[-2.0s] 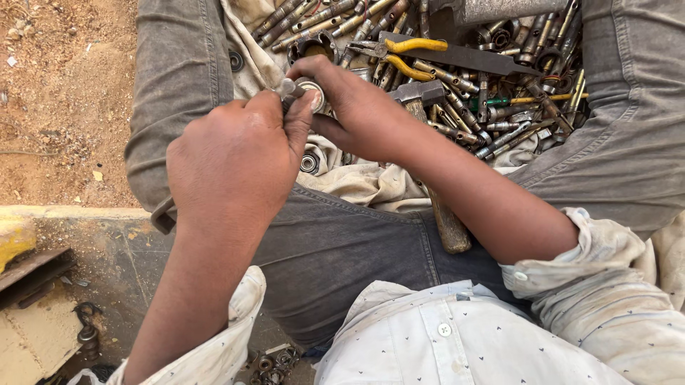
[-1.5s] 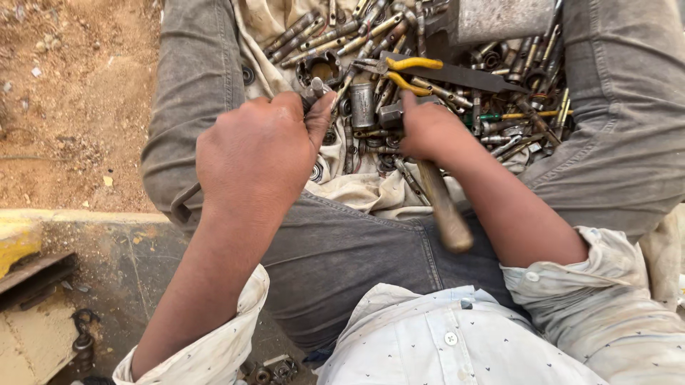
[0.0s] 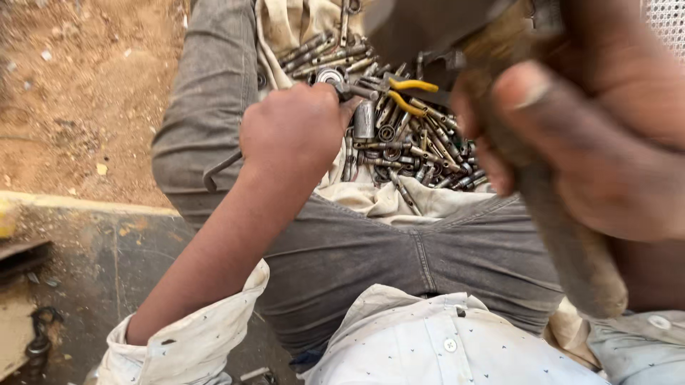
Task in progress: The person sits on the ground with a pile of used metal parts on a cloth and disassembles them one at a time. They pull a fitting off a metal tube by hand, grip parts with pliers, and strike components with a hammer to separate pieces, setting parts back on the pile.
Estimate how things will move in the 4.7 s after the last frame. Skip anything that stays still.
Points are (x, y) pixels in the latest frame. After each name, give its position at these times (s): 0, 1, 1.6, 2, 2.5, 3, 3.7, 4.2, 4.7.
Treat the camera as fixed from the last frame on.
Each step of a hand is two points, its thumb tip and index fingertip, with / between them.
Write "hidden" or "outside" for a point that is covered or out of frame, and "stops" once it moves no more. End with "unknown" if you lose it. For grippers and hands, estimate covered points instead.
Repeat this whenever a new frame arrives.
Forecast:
wooden-handled hammer: (514, 128) (488, 137) (534, 111) (501, 143) (438, 154) (427, 158) stops
dark metal bearing puller: (332, 94) (328, 97) (327, 83) (311, 103) (323, 93) (343, 95) (348, 69) stops
dark steel pipe: hidden hidden hidden hidden hidden (299, 85) (391, 112) stops
silver ball bearing: (330, 80) hidden hidden hidden (331, 95) (374, 116) (411, 87) (393, 105) (376, 98)
left hand: (356, 102)/(319, 113) (358, 106)/(312, 122) (358, 97)/(311, 110) (338, 109)/(297, 115) (332, 98)/(299, 119) (297, 92)/(298, 115) (354, 82)/(344, 78) (390, 114)/(389, 103) (380, 105)/(379, 93)
right hand: (503, 92)/outside (439, 110)/(424, 41) (470, 73)/outside (441, 102)/(427, 18) (409, 126)/(431, 78) (352, 126)/(361, 95) (415, 92)/(415, 76) (405, 120)/(409, 105) (401, 118)/(389, 84)

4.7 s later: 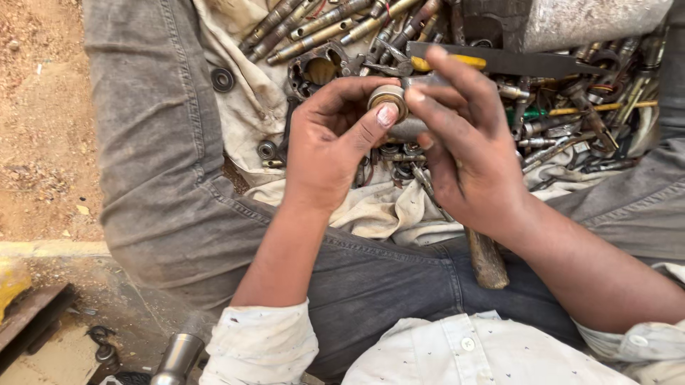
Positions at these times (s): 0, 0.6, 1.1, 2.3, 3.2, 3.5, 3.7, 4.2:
dark steel pipe: (407, 130) (407, 130) (384, 128) (508, 57) stops
silver ball bearing: (387, 105) (381, 95) (287, 53) (416, 125) (343, 77) (380, 94) (346, 74) hidden
left hand: (394, 117)/(392, 90) (399, 116)/(370, 45) (283, 59)/(263, 41) (415, 129)/(388, 68) (351, 88)/(314, 41) (374, 96)/(338, 45) (358, 86)/(315, 39) (252, 46)/(193, 5)
right hand: (427, 125)/(407, 94) (412, 148)/(409, 77) (391, 165)/(366, 136) (436, 148)/(400, 77) (430, 197)/(492, 82) (402, 213)/(418, 98) (423, 235)/(405, 159) (438, 137)/(446, 107)

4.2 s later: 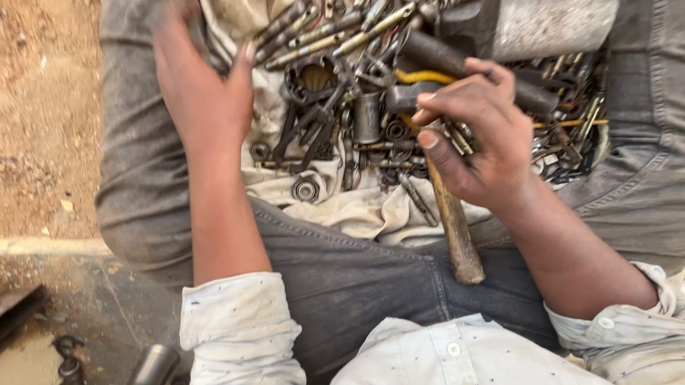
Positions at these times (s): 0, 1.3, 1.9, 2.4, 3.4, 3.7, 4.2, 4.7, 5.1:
dark metal bearing puller: (321, 118) (321, 118) (321, 118) (321, 118) (333, 142) (427, 131) (394, 118) (383, 115) (376, 113)
dark ball bearing: hidden (406, 106) (392, 90) (307, 52) hidden hidden hidden hidden hidden
small steel ball bearing: (260, 151) (260, 151) (260, 151) (260, 151) (260, 151) (281, 141) (321, 123) (371, 100) (385, 99)
left hand: (255, 54)/(204, 14) (397, 107)/(377, 79) (400, 105)/(371, 59) (310, 61)/(264, 7) (255, 106)/(250, 89) (257, 129)/(245, 100) (278, 137)/(264, 115) (375, 105)/(366, 73) (384, 107)/(352, 36)
right hand: (421, 134)/(429, 106) (397, 131)/(412, 79) (394, 160)/(409, 54) (412, 183)/(366, 169) (367, 133)/(353, 106) (464, 155)/(471, 121) (391, 177)/(381, 138) (387, 146)/(373, 68) (395, 133)/(390, 47)

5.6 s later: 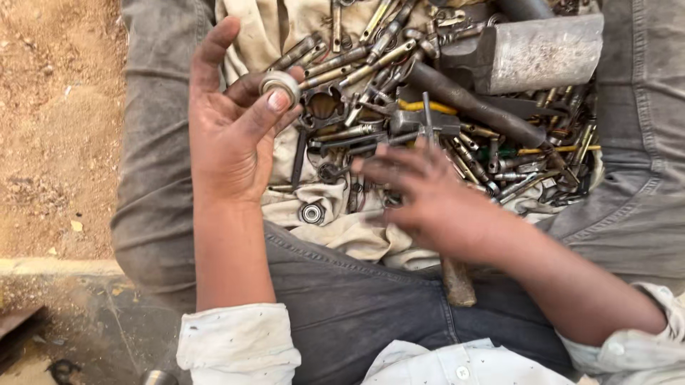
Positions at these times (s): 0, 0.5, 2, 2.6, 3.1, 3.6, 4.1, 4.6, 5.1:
wooden-handled hammer: (441, 203) (441, 203) (411, 204) (407, 205) (408, 212) (408, 212) (408, 212) (408, 204) (464, 212)
dark metal bearing puller: (375, 139) (371, 151) (466, 150) (474, 151) (480, 152) stops
small dark ball bearing: hidden hidden hidden hidden (344, 122) (375, 135) (372, 133) (302, 142) (242, 149)
small open ball bearing: (328, 173) (328, 173) (328, 173) (328, 173) (328, 173) (328, 173) (328, 173) (328, 173) (344, 155)
left hand: (293, 101)/(239, 24) (324, 172)/(337, 143) (300, 152)/(308, 141) (300, 151)/(309, 145) (337, 126)/(335, 117) (378, 138)/(362, 88) (381, 138)/(368, 94) (286, 158)/(276, 122) (331, 175)/(331, 168)
right hand: (398, 224)/(359, 214) (402, 164)/(384, 117) (433, 160)/(432, 131) (412, 165)/(408, 135) (387, 170)/(379, 122) (381, 171)/(379, 107) (393, 186)/(382, 102) (395, 178)/(378, 140) (402, 203)/(411, 184)

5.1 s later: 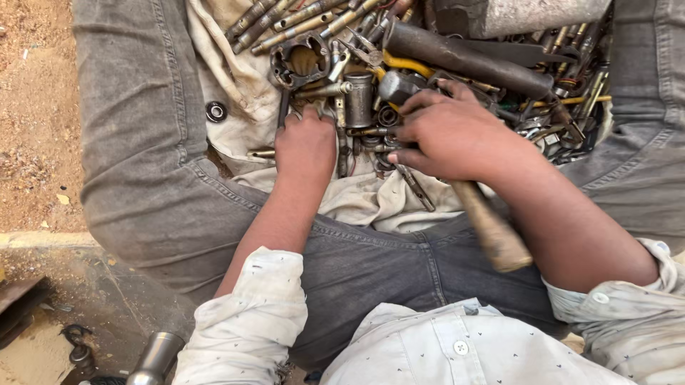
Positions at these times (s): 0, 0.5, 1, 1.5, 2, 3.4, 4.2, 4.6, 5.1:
wooden-handled hammer: (455, 171) (406, 178) (406, 178) (406, 178) (406, 178) (432, 180) (446, 178) stops
small open ball bearing: (329, 114) (347, 85) (347, 74) (297, 99) (221, 101) stops
shiny shielded ball bearing: (301, 179) (301, 179) (301, 179) (301, 179) (301, 179) (253, 67) hidden hidden hidden
left hand: (319, 136)/(320, 129) (354, 97)/(347, 68) (356, 81)/(326, 20) (312, 105)/(310, 84) (293, 146)/(291, 141) (255, 48)/(241, 58) (336, 196)/(331, 185) (334, 134)/(327, 122) (238, 26)/(235, 14)
right hand: (391, 164)/(401, 143) (370, 137)/(356, 54) (377, 130)/(357, 39) (389, 126)/(356, 75) (375, 132)/(352, 101) (403, 162)/(390, 141) outside outside (478, 157)/(481, 119)

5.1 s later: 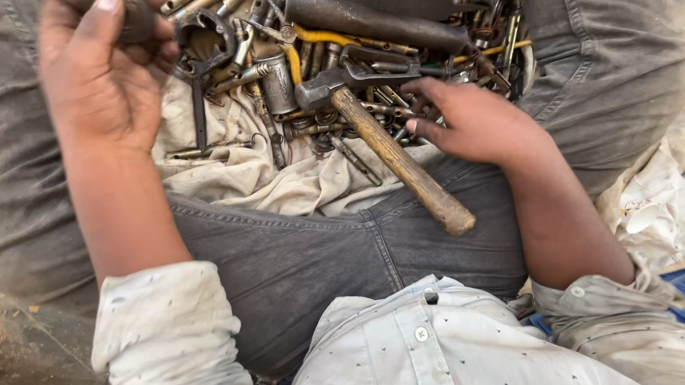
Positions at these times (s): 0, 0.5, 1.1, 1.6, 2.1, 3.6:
left hand: (105, 6)/outside (85, 33)/(105, 29) (10, 30)/(38, 29) (18, 70)/(45, 65) (36, 61)/(61, 54) (339, 195)/(339, 175)
right hand: (409, 121)/(406, 83) (666, 54)/(679, 47) (490, 80)/(558, 0) (439, 69)/outside (373, 139)/(364, 74) (397, 147)/(392, 109)

